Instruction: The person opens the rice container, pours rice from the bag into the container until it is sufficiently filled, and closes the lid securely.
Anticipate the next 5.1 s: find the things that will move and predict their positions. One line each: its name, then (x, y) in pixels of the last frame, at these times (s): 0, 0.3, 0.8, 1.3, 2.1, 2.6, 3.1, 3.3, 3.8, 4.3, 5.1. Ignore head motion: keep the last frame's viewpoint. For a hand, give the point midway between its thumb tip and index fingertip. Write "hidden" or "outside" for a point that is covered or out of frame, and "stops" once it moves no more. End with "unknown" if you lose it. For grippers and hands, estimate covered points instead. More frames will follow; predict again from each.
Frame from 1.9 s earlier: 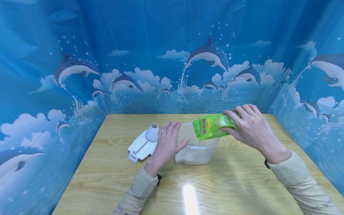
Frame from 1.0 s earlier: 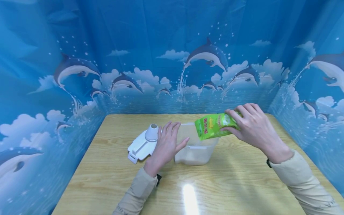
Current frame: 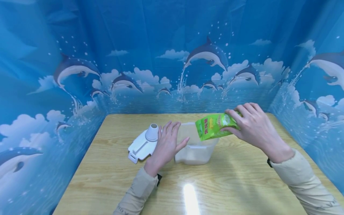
right hand: (226, 121) (225, 121) (225, 120) (225, 119) (223, 120) (223, 120) (223, 119) (222, 119) (220, 118) stops

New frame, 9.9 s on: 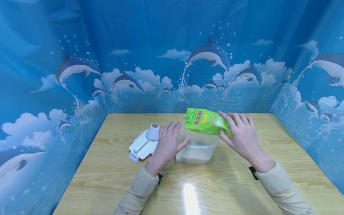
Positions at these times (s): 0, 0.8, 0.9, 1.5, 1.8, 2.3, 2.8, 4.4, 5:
green rice bag: (212, 122) (209, 122) (209, 122) (211, 122) (211, 122) (218, 119) (226, 117) (232, 119) (237, 118)
right hand: (221, 121) (218, 124) (219, 124) (220, 128) (221, 129) (228, 127) (234, 124) (238, 125) (243, 124)

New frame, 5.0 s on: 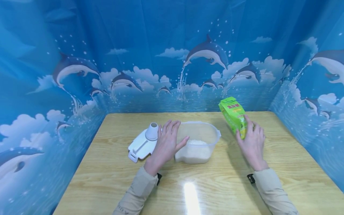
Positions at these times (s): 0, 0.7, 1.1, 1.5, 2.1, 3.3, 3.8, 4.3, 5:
green rice bag: (235, 117) (238, 119) (239, 120) (239, 123) (238, 127) (243, 128) stops
right hand: (242, 123) (244, 123) (245, 125) (245, 126) (244, 129) (240, 126) (238, 124) (233, 122) (212, 129)

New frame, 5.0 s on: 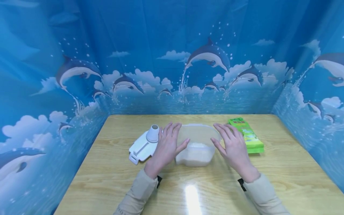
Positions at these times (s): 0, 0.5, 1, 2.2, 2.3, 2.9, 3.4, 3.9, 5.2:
white lid with cone-shaped cup: (147, 144) (147, 144) (147, 144) (147, 144) (147, 144) (151, 144) (150, 143) (147, 140) (168, 130)
left hand: (184, 132) (184, 132) (184, 132) (155, 129) (151, 131) (145, 144) (142, 140) (138, 138) (157, 124)

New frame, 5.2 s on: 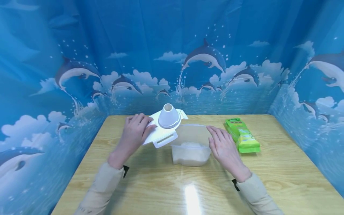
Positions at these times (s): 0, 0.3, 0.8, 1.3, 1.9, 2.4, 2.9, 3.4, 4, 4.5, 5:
white lid with cone-shaped cup: (161, 127) (172, 127) (188, 129) (192, 131) (195, 134) stops
left hand: (153, 124) (163, 124) (179, 125) (186, 126) (191, 129) (190, 131) (190, 131) (178, 121) (174, 139) (175, 139) (176, 140)
right hand: (209, 132) (209, 133) (210, 131) (217, 126) (215, 129) (213, 130) (209, 134) stops

